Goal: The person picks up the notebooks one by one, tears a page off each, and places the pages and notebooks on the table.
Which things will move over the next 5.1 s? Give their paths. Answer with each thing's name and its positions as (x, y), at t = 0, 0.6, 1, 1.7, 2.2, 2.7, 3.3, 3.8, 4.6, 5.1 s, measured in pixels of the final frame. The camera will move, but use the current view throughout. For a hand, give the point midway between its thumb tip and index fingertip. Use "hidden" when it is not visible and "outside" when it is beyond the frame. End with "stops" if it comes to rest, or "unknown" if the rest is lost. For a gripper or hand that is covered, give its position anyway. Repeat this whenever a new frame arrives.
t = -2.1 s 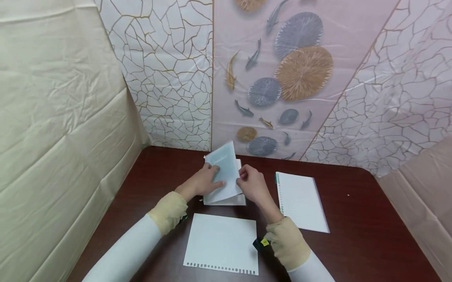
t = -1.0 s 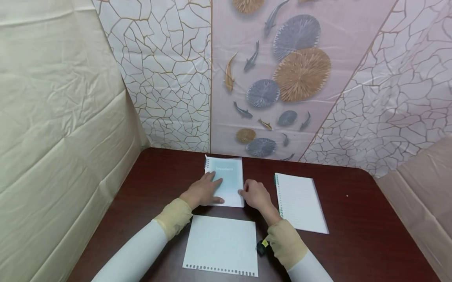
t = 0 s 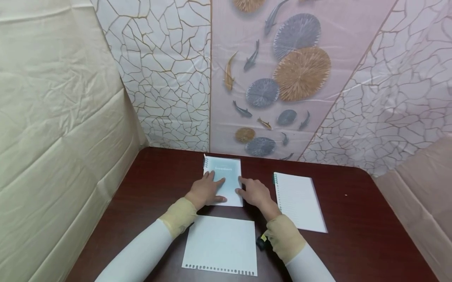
light blue spiral notebook: (223, 181) (216, 182) (208, 184) (200, 184) stops
left hand: (230, 188) (222, 190) (213, 191) (211, 182) (218, 162) (215, 169) (220, 169) (255, 183) (291, 210) (290, 214)
right hand: (242, 184) (233, 186) (225, 188) (226, 178) (242, 166) (247, 171) (252, 172) (287, 172) (320, 196) (318, 200)

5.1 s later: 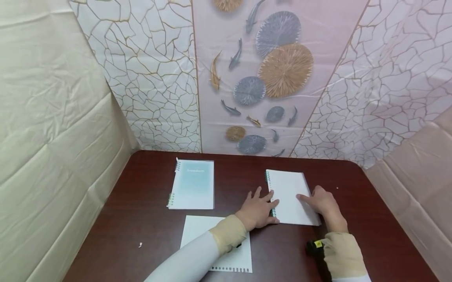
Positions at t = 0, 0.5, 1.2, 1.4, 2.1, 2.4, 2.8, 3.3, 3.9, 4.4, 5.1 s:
left hand: (283, 210) (282, 209) (265, 178) (262, 167) (252, 171) (248, 177) (241, 184) (243, 193) (256, 194) (262, 197) (266, 198)
right hand: (310, 195) (312, 189) (285, 174) (273, 173) (255, 181) (257, 188) (268, 192) (269, 196) (269, 195) (282, 179) (293, 180)

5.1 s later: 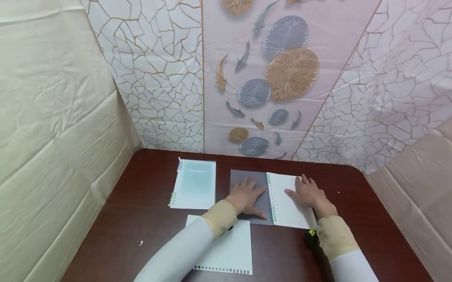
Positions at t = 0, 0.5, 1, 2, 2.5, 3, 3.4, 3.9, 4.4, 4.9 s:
spiral notebook with translucent cover: (289, 200) (289, 200) (282, 199) stops
right hand: (295, 183) (295, 183) (300, 170) (303, 186) (303, 187) (304, 188) stops

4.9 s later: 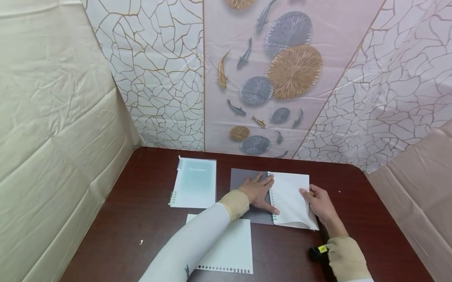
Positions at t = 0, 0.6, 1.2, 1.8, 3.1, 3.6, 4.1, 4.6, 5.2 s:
white lined notebook page: (292, 200) (295, 199) (294, 199) (296, 198) (300, 200) (302, 202) (303, 203) (304, 203) (310, 208)
right hand: (306, 190) (311, 193) (309, 191) (311, 194) (314, 207) (314, 208) (314, 208) (315, 210) (322, 213)

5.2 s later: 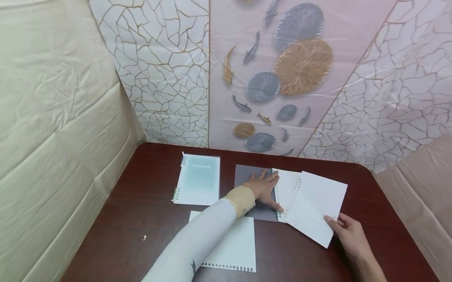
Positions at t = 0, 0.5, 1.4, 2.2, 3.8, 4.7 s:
spiral notebook with translucent cover: (282, 195) (282, 195) (282, 195) (287, 196) (294, 197) (294, 197)
white lined notebook page: (316, 208) (318, 210) (315, 206) (329, 196) (342, 204) (342, 204)
right hand: (327, 213) (330, 214) (330, 208) (346, 195) (360, 204) (338, 193)

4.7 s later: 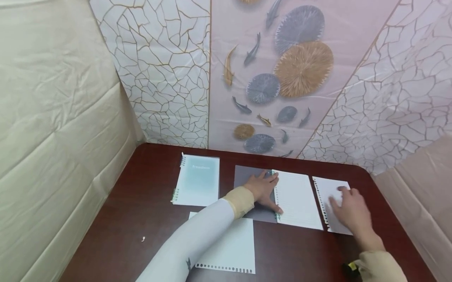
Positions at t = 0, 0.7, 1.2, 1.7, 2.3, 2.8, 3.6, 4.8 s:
left hand: (284, 194) (270, 177) (247, 173) (246, 174) (249, 177) (251, 176) (248, 160) (287, 178)
right hand: (337, 194) (296, 204) (297, 205) (297, 205) (296, 205) (296, 205) (297, 205) (303, 181)

